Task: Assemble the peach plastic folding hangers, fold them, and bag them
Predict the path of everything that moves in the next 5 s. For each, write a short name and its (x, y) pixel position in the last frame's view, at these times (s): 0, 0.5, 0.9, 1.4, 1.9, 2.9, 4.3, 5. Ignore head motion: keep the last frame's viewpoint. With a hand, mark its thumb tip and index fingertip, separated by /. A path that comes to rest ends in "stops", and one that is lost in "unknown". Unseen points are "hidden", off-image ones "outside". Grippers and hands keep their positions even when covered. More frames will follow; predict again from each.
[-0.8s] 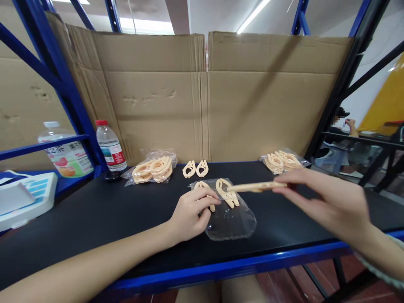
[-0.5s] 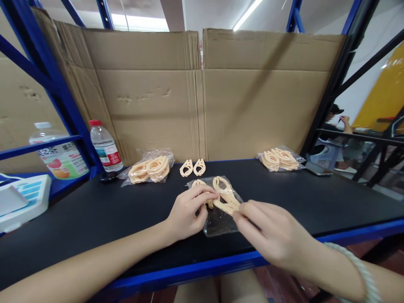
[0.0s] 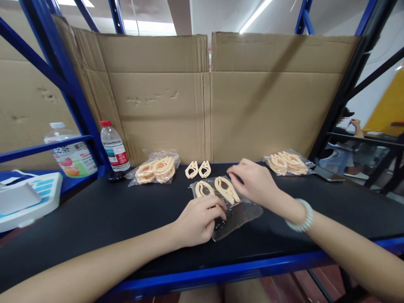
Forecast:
peach folding hanger: (205, 169) (207, 171) (226, 168) (241, 216) (218, 205) hidden hidden hidden
peach folding hanger: (192, 170) (192, 170) (192, 170) (192, 170) (192, 170) (201, 170) hidden hidden
clear plastic bag with folded hangers: (227, 208) (225, 209) (227, 209) (224, 206) (219, 203) (224, 208) (227, 205) (231, 234)
left hand: (209, 219)/(224, 222) (206, 219)/(210, 215) (207, 218)/(211, 216) (208, 206)/(209, 210) (208, 212)/(209, 214) (209, 212)/(211, 212) (199, 213)/(214, 206) (200, 246)/(201, 253)
right hand: (231, 176)/(228, 177) (214, 171)/(205, 170) (234, 164)/(229, 166) (262, 226)/(259, 232) (230, 210)/(219, 210) (214, 167)/(207, 167) (267, 214)/(250, 210) (269, 228)/(271, 243)

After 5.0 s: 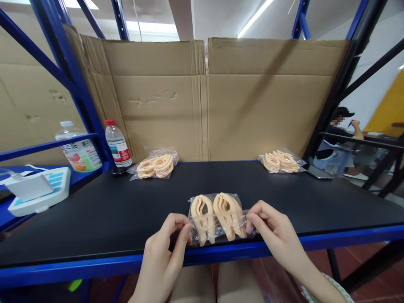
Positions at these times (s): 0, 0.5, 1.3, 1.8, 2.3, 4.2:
clear plastic bag with folded hangers: (216, 218) (215, 220) (284, 193) (285, 148) (280, 153) (276, 151)
left hand: (188, 227)/(190, 232) (190, 246)/(200, 242) (250, 171)/(255, 177) (268, 135)/(263, 135) (263, 153)/(259, 154) (146, 159)/(142, 160)
right hand: (249, 214)/(250, 226) (250, 231)/(240, 227) (309, 164)/(303, 170) (297, 130)/(295, 133) (286, 137)/(290, 137) (164, 153)/(165, 155)

